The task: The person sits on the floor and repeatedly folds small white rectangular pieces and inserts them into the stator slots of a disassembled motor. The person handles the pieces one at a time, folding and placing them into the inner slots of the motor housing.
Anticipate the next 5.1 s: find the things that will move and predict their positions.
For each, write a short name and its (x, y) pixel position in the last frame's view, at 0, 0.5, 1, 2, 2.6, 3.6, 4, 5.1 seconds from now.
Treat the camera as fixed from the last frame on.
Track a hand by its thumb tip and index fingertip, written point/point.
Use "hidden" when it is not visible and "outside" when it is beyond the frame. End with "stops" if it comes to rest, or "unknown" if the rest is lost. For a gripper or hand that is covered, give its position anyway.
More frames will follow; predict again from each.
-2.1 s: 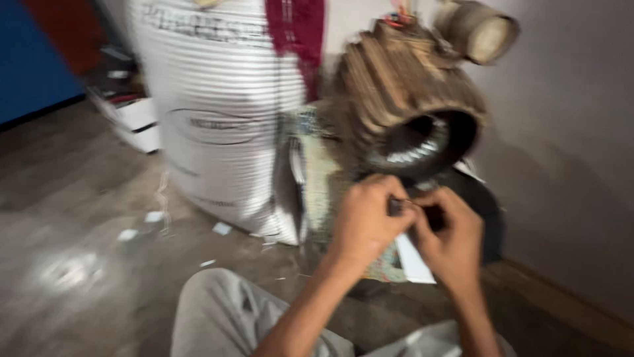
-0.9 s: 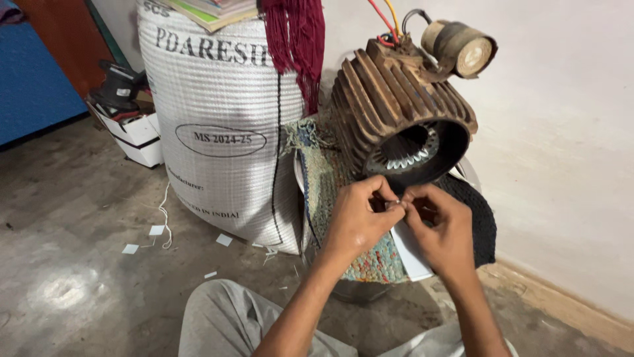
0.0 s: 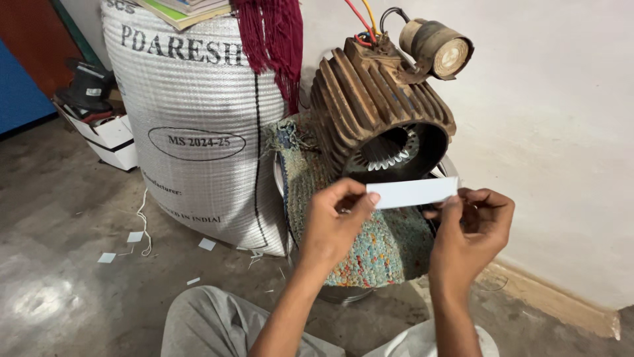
white insulation paper strip: (412, 192) (371, 235) (366, 240) (370, 227) (375, 216) (358, 210) (355, 205) hidden
left hand: (381, 200)/(379, 199) (369, 200)/(365, 189) (368, 199)/(358, 196) (365, 196)/(363, 193) (364, 205)/(364, 195) (343, 212)/(350, 202) (342, 201)/(347, 199) (269, 123)/(267, 121)
right hand: (457, 194)/(473, 192) (373, 198)/(380, 191) (376, 202)/(377, 189) (381, 202)/(385, 195) (369, 214)/(381, 201) (354, 217)/(354, 204) (358, 213)/(358, 207) (331, 169)/(339, 172)

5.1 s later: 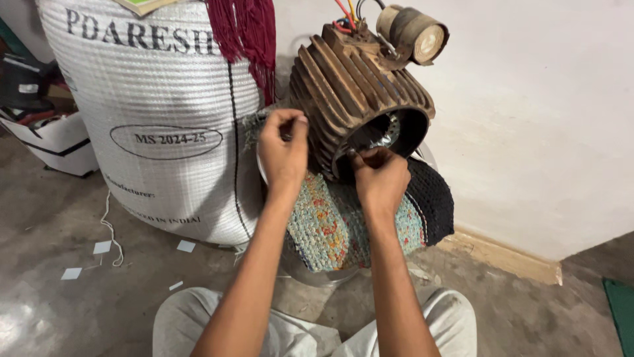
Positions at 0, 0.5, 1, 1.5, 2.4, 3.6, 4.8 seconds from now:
white insulation paper strip: hidden hidden hidden hidden (355, 166) (385, 194) hidden
left hand: (300, 116)/(297, 115) (294, 123)/(288, 131) (287, 125)/(284, 131) (292, 132)/(288, 136) (348, 181)/(340, 158) (375, 187)/(377, 185) (271, 138)/(271, 142)
right hand: (357, 156)/(363, 159) (342, 157)/(355, 152) (342, 156)/(355, 146) (341, 152)/(351, 152) (357, 158)/(363, 155) (384, 202)/(383, 191) (337, 150)/(344, 153)

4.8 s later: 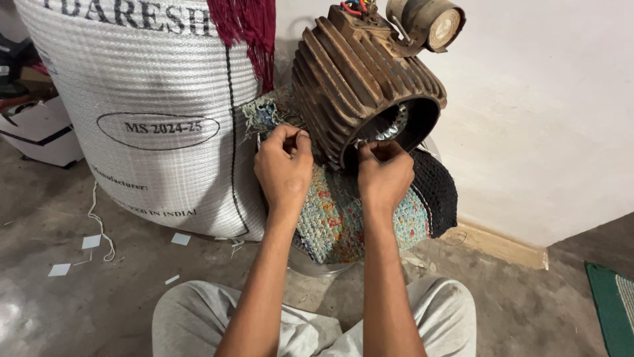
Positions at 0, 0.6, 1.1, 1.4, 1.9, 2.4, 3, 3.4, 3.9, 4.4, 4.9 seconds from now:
white insulation paper strip: hidden hidden (366, 149) (387, 185) (379, 208) (378, 202) (362, 190) (378, 192) (381, 194) (373, 198) (357, 186)
left hand: (303, 134)/(302, 138) (299, 134)/(298, 137) (297, 134)/(296, 133) (366, 180)/(364, 175) (360, 200)/(351, 200) (360, 203)/(368, 192) (353, 188)/(357, 186) (350, 189)/(354, 179) (354, 195)/(356, 185) (356, 194)/(351, 193) (353, 182)/(348, 175)
right hand: (367, 146)/(372, 149) (359, 142)/(362, 144) (354, 151)/(366, 136) (369, 199)/(382, 169) (369, 228)/(371, 193) (371, 205)/(374, 194) (365, 197)/(362, 188) (363, 198)/(367, 180) (364, 199)/(369, 181) (355, 198)/(365, 183) (365, 184)/(365, 171)

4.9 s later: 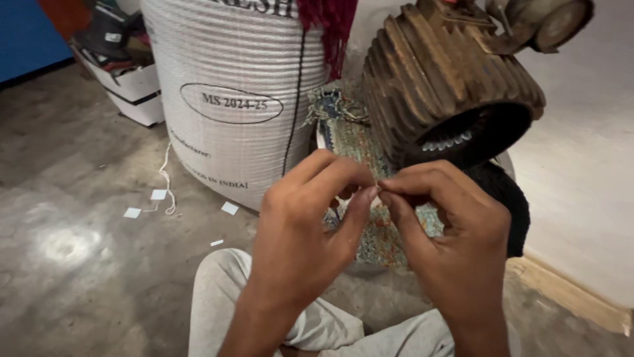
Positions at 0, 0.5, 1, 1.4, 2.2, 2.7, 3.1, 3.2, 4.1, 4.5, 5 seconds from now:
white insulation paper strip: (376, 196) (371, 204) (357, 225) (347, 241) (373, 237) (390, 251) (413, 246) (413, 245) (433, 170) (429, 155) (431, 171)
left hand: (372, 192)/(367, 183) (366, 203)/(358, 197) (349, 220)/(350, 205) (364, 229)/(360, 221) (364, 235)/(360, 236) (357, 237)/(360, 231) (388, 249)/(389, 229) (392, 245)/(388, 231) (355, 120)/(350, 125) (377, 74)/(368, 60) (375, 67)/(371, 57)
right hand: (389, 196)/(391, 182) (380, 206)/(385, 197) (367, 221)/(370, 210) (372, 217)/(376, 213) (357, 250)/(367, 203) (362, 263)/(381, 225) (395, 244)/(402, 221) (395, 242)/(399, 224) (431, 175)/(436, 171) (429, 160)/(440, 154) (431, 154)/(433, 158)

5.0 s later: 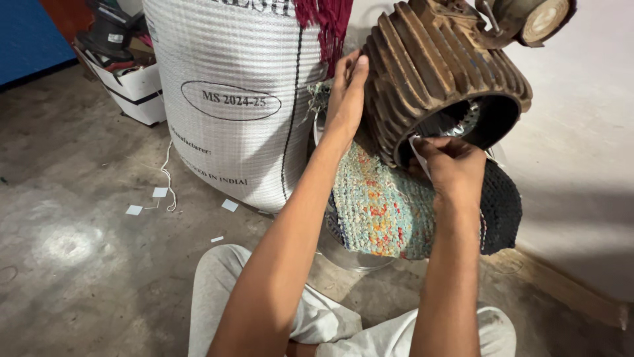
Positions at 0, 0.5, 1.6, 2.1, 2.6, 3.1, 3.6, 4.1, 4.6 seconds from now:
white insulation paper strip: (419, 156) (428, 160) hidden (408, 139) hidden hidden hidden (394, 138) (389, 128)
left hand: (366, 56)/(363, 49) (364, 67)/(357, 52) (359, 66)/(352, 50) (360, 69)/(352, 51) (351, 66)/(344, 47) (346, 66)/(342, 48) (342, 72)/(339, 50) (340, 71)/(337, 51) (339, 72)/(338, 60)
right hand: (419, 140)/(421, 144) (426, 138)/(426, 144) (405, 144)/(418, 141) (412, 148)/(419, 146) (401, 136)/(418, 140) (396, 133)/(409, 133) (393, 132)/(404, 134) (393, 150)/(403, 155) (392, 131)/(398, 133)

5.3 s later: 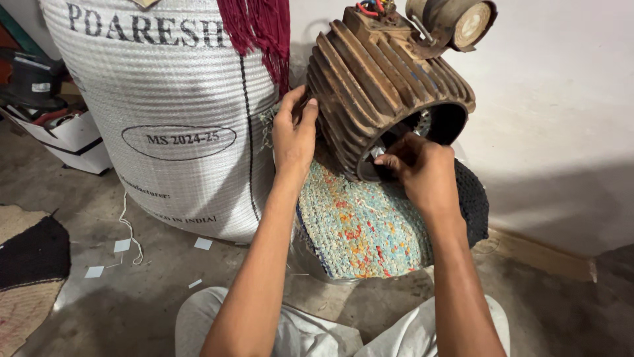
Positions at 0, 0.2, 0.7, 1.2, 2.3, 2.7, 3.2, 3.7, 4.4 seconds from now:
white insulation paper strip: hidden hidden hidden hidden hidden (462, 155) (498, 136) (396, 155) (418, 162)
left hand: (312, 101)/(308, 87) (312, 102)/(308, 88) (313, 101)/(310, 86) (311, 102)/(308, 87) (315, 110)/(311, 90) (311, 112)/(308, 92) (312, 112)/(311, 92) (310, 112)/(305, 110) (420, 181)/(409, 194)
right hand: (378, 159)/(392, 156) (377, 156)/(392, 148) (379, 154)/(395, 148) (466, 192)/(466, 196) (453, 164)/(452, 146) (474, 164)/(469, 153) (514, 141)/(527, 142) (384, 201)/(394, 187) (428, 213)/(442, 211)

